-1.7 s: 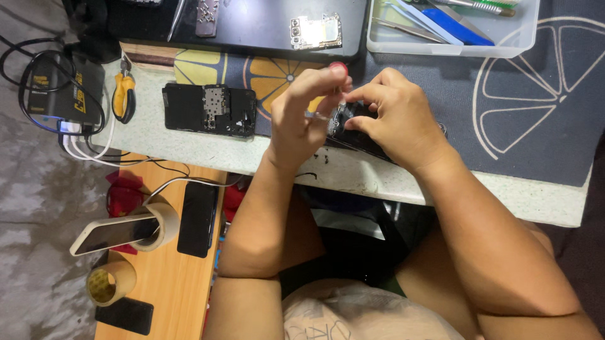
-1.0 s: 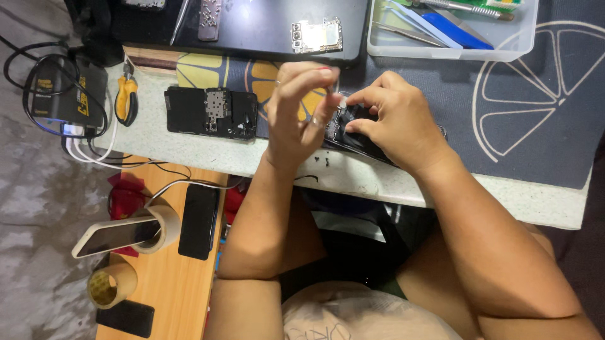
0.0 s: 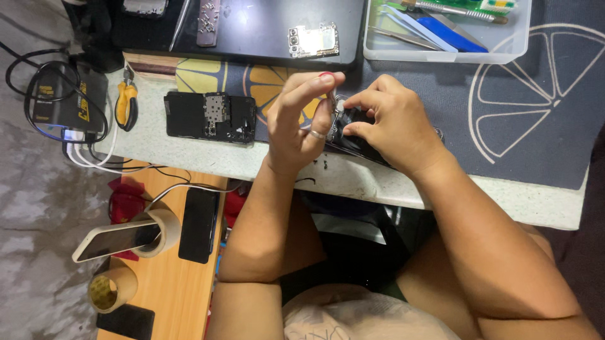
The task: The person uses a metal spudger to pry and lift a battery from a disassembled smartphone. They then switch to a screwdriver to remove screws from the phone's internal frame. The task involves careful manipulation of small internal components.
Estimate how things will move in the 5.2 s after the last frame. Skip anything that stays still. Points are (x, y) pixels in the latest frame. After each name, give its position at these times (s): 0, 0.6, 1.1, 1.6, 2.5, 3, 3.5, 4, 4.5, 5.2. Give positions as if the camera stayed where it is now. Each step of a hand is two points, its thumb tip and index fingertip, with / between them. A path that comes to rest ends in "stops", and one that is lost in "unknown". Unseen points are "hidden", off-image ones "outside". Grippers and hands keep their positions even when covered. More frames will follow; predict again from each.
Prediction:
precision screwdriver with red cap: (332, 92) (326, 93) (331, 89) (330, 90) (331, 90) (320, 91) (314, 91) (311, 89) (309, 90) (305, 114)
left hand: (328, 98)/(323, 79) (340, 97)/(322, 77) (339, 97)/(323, 76) (341, 98)/(323, 76) (332, 95)/(326, 74) (338, 90)/(311, 70) (326, 96)/(289, 75) (327, 96)/(287, 72) (322, 96)/(281, 73) (313, 120)/(290, 104)
right hand: (344, 131)/(344, 104) (343, 132)/(341, 106) (343, 131)/(345, 106) (344, 131)/(345, 105) (344, 131)/(344, 104) (343, 131)/(345, 105) (340, 122)/(344, 106) (340, 121)/(351, 114) (334, 128)/(349, 112) (333, 153)/(336, 115)

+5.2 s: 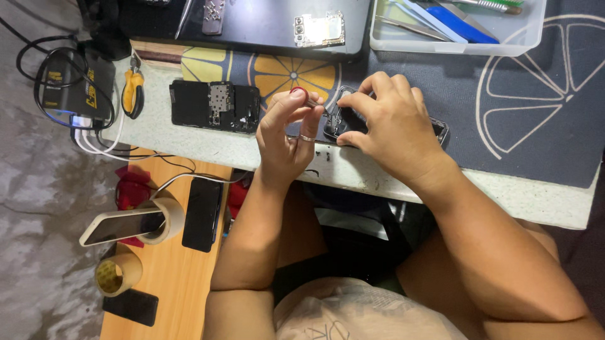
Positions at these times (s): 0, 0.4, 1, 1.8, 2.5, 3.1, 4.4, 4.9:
precision screwdriver with red cap: (311, 103) (314, 104) (323, 100) (311, 95) (329, 111) (332, 109) (316, 103) (302, 99)
left hand: (319, 109)/(296, 93) (321, 107)/(303, 93) (327, 107)/(313, 91) (313, 98)/(302, 87) (335, 109)/(324, 99) (333, 110)/(328, 96) (324, 107)/(302, 83) (316, 103)/(283, 80)
right hand: (338, 144)/(342, 105) (339, 145)/(341, 106) (338, 144)/(339, 106) (337, 144)/(338, 106) (328, 129)/(328, 102) (333, 126)/(336, 104) (334, 127)/(332, 112) (334, 124)/(333, 109)

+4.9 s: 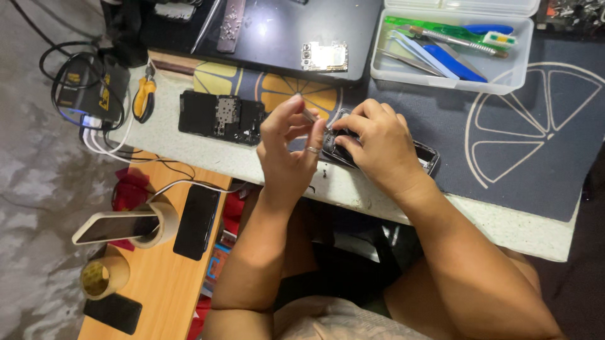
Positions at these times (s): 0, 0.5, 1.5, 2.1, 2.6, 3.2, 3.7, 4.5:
precision screwdriver with red cap: (311, 115) (309, 117) (294, 110) (293, 112) (300, 115) (308, 125) (316, 123) (329, 124)
left hand: (323, 120)/(296, 97) (320, 123)/(288, 100) (296, 109)/(261, 89) (295, 113)/(259, 90) (303, 120)/(269, 91) (314, 132)/(288, 113) (323, 129)/(296, 112) (333, 130)/(318, 113)

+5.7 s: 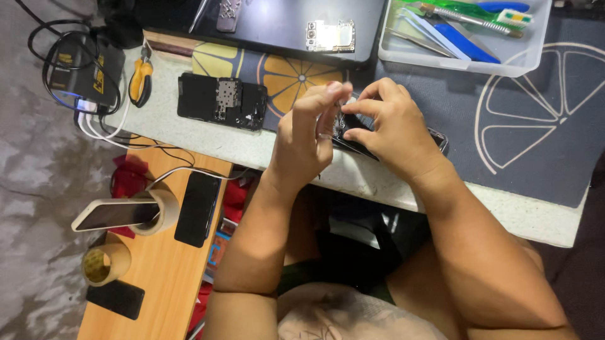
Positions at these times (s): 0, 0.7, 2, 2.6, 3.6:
precision screwdriver with red cap: (337, 98) (348, 98) (335, 95) (331, 94) (322, 98)
left hand: (336, 109)/(333, 88) (349, 104)/(344, 88) (344, 104)/(331, 79) (336, 100)/(323, 78) (332, 102)/(306, 77)

